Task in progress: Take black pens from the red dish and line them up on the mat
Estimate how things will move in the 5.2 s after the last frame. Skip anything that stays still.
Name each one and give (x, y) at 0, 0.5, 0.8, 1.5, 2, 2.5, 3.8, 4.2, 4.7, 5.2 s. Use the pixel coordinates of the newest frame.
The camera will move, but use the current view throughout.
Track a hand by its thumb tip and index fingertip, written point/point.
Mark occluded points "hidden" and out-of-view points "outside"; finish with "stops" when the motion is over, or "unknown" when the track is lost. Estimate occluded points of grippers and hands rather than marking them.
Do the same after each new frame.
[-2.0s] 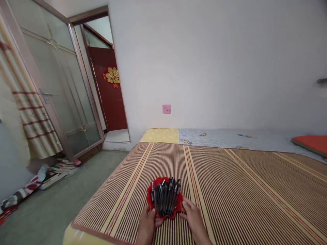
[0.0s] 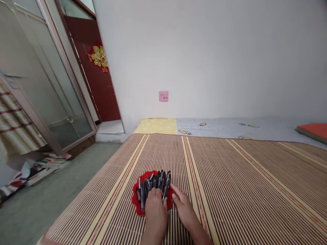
black pen: hidden (164, 186) (167, 185) (181, 198) (177, 204) (171, 205) (172, 204) (168, 201) (167, 203) (150, 192)
black pen cap: hidden (168, 174) (171, 172) (186, 182) (199, 181) (192, 197) (204, 183) (201, 181) (195, 180) (207, 181)
left hand: (161, 196)/(164, 196) (163, 192)/(163, 188) (165, 189)/(166, 187) (181, 197)/(183, 205) (179, 198)/(185, 203) (169, 194)/(173, 190) (170, 193)/(172, 187) (171, 195)/(168, 190) (166, 191)/(168, 186) (149, 184)/(148, 180)
right hand: (171, 193)/(168, 183) (174, 190)/(170, 183) (182, 181)/(179, 183) (183, 182)/(177, 185) (199, 178)/(196, 176) (187, 187)/(188, 195) (206, 178)/(204, 178) (204, 179)/(203, 177) (200, 179)/(199, 177) (210, 180)/(209, 181)

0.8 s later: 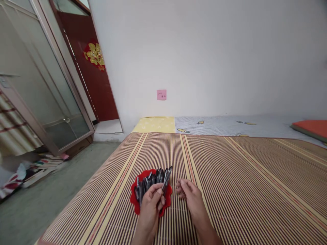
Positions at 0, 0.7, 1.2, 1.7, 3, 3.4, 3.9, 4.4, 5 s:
black pen: (165, 184) (179, 196) (175, 202) (169, 203) (170, 203) (166, 199) (165, 202) (148, 191) (170, 203)
black pen cap: (169, 171) (183, 180) (197, 179) (190, 195) (201, 180) (199, 179) (193, 178) (205, 178) (194, 176)
left hand: (163, 188)/(164, 186) (179, 195)/(181, 202) (177, 196)/(183, 201) (167, 192)/(171, 188) (168, 191)/(170, 186) (169, 194)/(166, 189) (164, 190)/(166, 184) (147, 184)/(146, 179) (166, 192)/(163, 191)
right hand: (180, 179)/(177, 181) (181, 180)/(175, 183) (196, 176)/(194, 174) (185, 185)/(186, 192) (204, 175)/(202, 175) (202, 176)/(201, 175) (198, 177)/(197, 175) (208, 177)/(206, 178) (197, 178)/(198, 177)

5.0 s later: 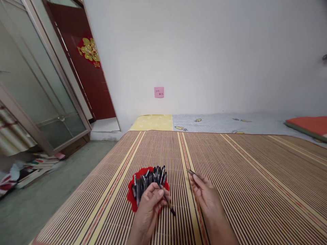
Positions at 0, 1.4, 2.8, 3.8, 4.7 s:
black pen: (167, 200) (183, 206) (215, 180) (214, 181) (229, 189)
black pen cap: (191, 173) (223, 170) stops
left hand: (163, 189)/(160, 189) (186, 205)/(181, 206) (188, 206)/(189, 209) stops
right hand: (193, 175)/(195, 174) (184, 227)/(186, 226) (211, 176)/(213, 175) (212, 182)/(211, 181) (232, 191)/(231, 193)

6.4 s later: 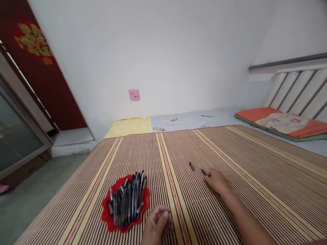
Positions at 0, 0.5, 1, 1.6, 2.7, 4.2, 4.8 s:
black pen: (209, 178) (212, 167) (208, 166) (202, 173) stops
black pen: hidden hidden hidden hidden (140, 197) (158, 211) (163, 216)
black pen cap: hidden hidden hidden hidden hidden (161, 190) (180, 178)
left hand: (168, 210)/(170, 213) (168, 210)/(170, 213) (168, 210)/(170, 213) (168, 210)/(170, 214) (167, 228)/(160, 243) (155, 210)/(158, 214) (161, 216)/(161, 218)
right hand: (207, 175)/(208, 179) (207, 165)/(204, 163) (204, 164)/(202, 160) (199, 170)/(199, 169) (143, 179)/(146, 182) (161, 184)/(160, 186) (180, 174)/(181, 175)

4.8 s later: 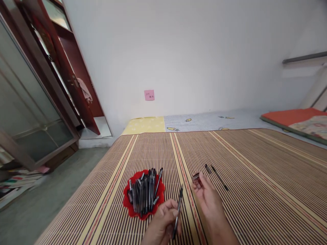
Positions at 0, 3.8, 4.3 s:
black pen: (178, 211) (178, 189) (174, 191)
black pen cap: (196, 177) hidden (182, 187)
right hand: (197, 173)/(198, 175) (177, 181)/(177, 187) (172, 183)/(174, 187)

